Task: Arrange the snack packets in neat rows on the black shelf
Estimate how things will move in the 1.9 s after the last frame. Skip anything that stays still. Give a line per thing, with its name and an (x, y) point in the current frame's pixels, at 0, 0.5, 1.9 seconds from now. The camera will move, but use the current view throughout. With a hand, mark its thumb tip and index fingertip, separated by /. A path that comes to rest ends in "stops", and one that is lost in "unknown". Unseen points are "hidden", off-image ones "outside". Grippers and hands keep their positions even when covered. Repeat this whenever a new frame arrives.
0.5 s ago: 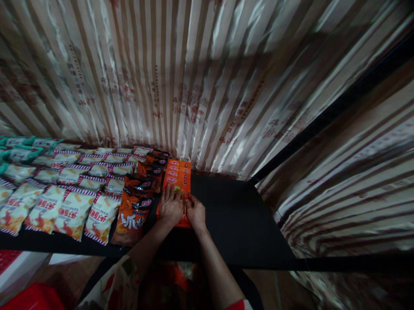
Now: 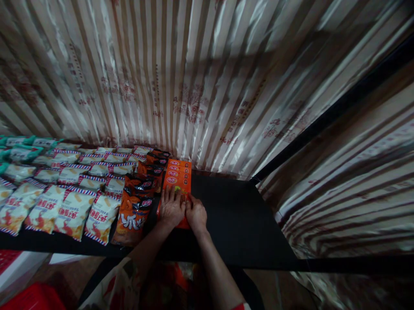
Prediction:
orange snack stick packet: (179, 203) (180, 204) (173, 209)
left hand: (183, 203)/(180, 190) (183, 204)/(184, 191) (185, 291)/(193, 285)
right hand: (188, 201)/(189, 195) (190, 204)/(190, 197) (188, 288)/(180, 275)

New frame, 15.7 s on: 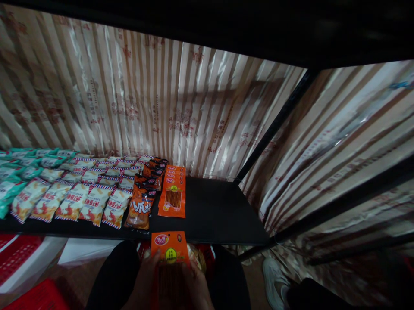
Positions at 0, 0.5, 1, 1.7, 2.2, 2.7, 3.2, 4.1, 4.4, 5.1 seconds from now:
orange snack stick packet: (171, 271) (179, 260) (179, 248) (176, 234) (173, 221) (173, 212) (173, 207) stops
left hand: (163, 261)/(161, 254) (171, 258)/(170, 254) (167, 253)/(168, 254) (168, 231)/(167, 229) (166, 220)/(163, 215) unknown

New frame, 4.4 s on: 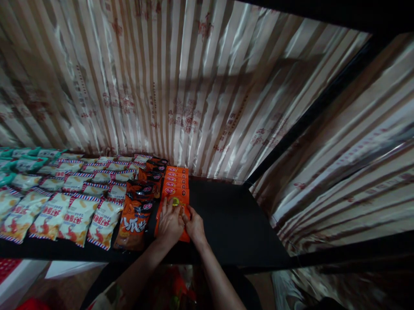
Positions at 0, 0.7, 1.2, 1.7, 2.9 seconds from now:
left hand: (178, 216)/(181, 205) (183, 207)/(184, 197) stops

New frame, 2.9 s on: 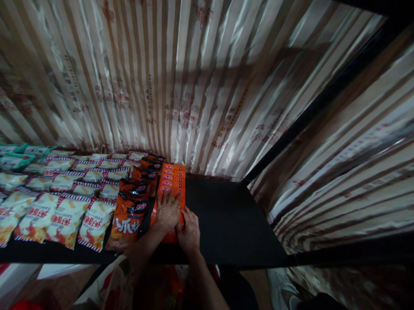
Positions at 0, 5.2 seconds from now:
left hand: (179, 207)/(180, 195) outside
right hand: (180, 220)/(180, 210) (173, 287)/(172, 276)

